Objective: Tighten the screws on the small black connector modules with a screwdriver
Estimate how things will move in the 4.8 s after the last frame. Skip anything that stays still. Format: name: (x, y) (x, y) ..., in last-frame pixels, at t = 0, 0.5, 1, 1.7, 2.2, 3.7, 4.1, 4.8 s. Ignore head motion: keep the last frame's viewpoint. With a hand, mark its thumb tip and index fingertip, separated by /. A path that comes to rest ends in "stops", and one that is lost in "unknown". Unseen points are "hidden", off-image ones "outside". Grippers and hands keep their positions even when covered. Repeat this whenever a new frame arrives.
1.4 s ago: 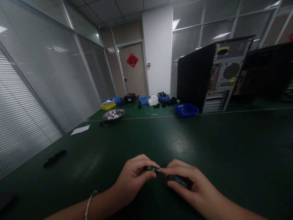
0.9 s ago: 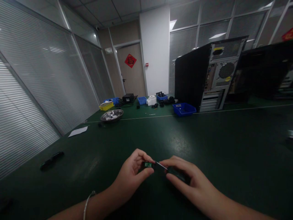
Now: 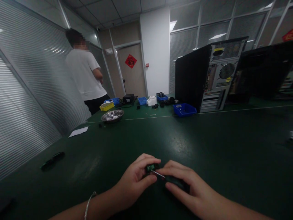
dark-handled screwdriver: (171, 180) (172, 177) (173, 178) (173, 175) (172, 172) (177, 169) (175, 179) (177, 183)
small black connector housing: (152, 167) (149, 165) (149, 169) (150, 168) hidden (156, 176) (161, 183) (162, 184)
tiny green circuit board: (150, 168) (148, 165) (149, 168) hidden hidden (167, 172) (164, 183) (166, 185)
left hand: (156, 176)/(161, 162) (151, 170)/(156, 163) (153, 173)/(158, 165) (152, 170)/(158, 165) (162, 196)/(171, 202) (161, 191)/(161, 171) (169, 205)/(164, 178) (169, 203)/(165, 182)
right hand: (167, 185)/(154, 173) (167, 177)/(155, 167) (167, 180)/(155, 170) (167, 178)/(156, 168) (168, 174)/(158, 167) (170, 180)/(168, 172) (169, 191)/(166, 182) (171, 193)/(167, 186)

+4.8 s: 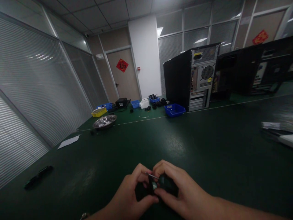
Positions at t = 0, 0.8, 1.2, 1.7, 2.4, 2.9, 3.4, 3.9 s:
dark-handled screwdriver: (165, 182) (166, 172) (166, 171) (165, 172) (162, 177) (162, 173) (163, 175) (162, 179)
small black connector housing: (152, 185) (131, 154) (112, 146) (119, 147) (146, 174) (143, 171) (140, 166) (140, 173)
tiny green circuit board: (155, 185) hidden hidden hidden hidden hidden (141, 166) (141, 173)
left hand: (159, 203)/(155, 182) (132, 153)/(134, 146) (110, 146)/(113, 138) (118, 146)/(122, 140) (149, 183)/(151, 167) (148, 180)/(149, 167) (145, 170)/(146, 165) (146, 176)/(149, 171)
right hand: (160, 192)/(156, 186) (160, 180)/(158, 176) (161, 179)/(158, 175) (160, 178)/(157, 175) (158, 182)/(145, 169) (158, 179)/(147, 166) (160, 180)/(147, 168) (160, 185)/(145, 173)

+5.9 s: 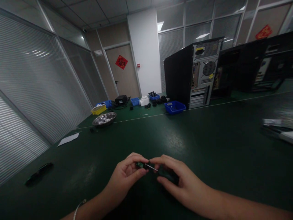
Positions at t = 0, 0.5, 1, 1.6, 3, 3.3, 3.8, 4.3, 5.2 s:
dark-handled screwdriver: (163, 173) (163, 176) (163, 176) (163, 175) (163, 171) (162, 178) (165, 169) (166, 173) (165, 180)
small black connector housing: (141, 165) (145, 164) (144, 167) (143, 169) (146, 185) (147, 190) (149, 174) (152, 178) (152, 180)
tiny green circuit board: (140, 165) (144, 168) (143, 167) (144, 168) (155, 188) (155, 186) (157, 174) (155, 179) hidden
left hand: (147, 172)/(148, 160) (148, 172)/(149, 153) (148, 173)/(152, 160) (144, 170)/(151, 165) (159, 209)/(155, 185) (159, 213)/(154, 189) (152, 186)/(154, 169) (158, 192)/(155, 173) (158, 191)/(155, 178)
right hand: (161, 181)/(148, 164) (160, 183)/(146, 173) (161, 183)/(146, 171) (161, 180)/(147, 168) (162, 175)/(152, 170) (163, 197)/(155, 181) (161, 181)/(157, 171) (160, 184)/(156, 176) (164, 190)/(156, 185)

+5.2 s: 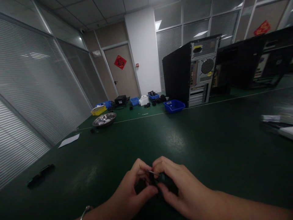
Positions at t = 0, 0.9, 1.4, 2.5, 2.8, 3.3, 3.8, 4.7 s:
dark-handled screwdriver: (164, 178) (165, 169) (165, 170) (163, 182) (164, 179) (165, 179) (163, 173) (163, 173)
small black connector housing: (152, 178) (131, 149) (123, 144) (149, 176) (147, 165) (122, 145) (141, 161) (142, 167)
tiny green circuit board: hidden (131, 152) hidden hidden hidden hidden hidden (141, 167)
left hand: (157, 189)/(154, 176) (132, 148)/(134, 146) (125, 145)/(126, 141) (156, 188)/(154, 176) (149, 172)/(151, 158) (122, 145)/(123, 139) (138, 158)/(145, 155) (146, 170)/(150, 163)
right hand: (163, 188)/(155, 183) (162, 174)/(157, 174) (162, 176)/(157, 175) (159, 192)/(151, 182) (159, 187)/(149, 176) (161, 188)/(151, 182) (160, 179)/(150, 168) (161, 178)/(147, 168)

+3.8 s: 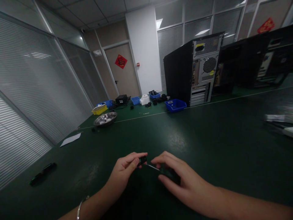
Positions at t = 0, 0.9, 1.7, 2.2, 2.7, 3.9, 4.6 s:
small black connector housing: (142, 160) (143, 166) (142, 166) (142, 167) stops
left hand: (140, 157)/(146, 154) (147, 169)/(152, 162) (147, 170)/(151, 166) (147, 171)/(150, 165) (147, 172)/(151, 167) stops

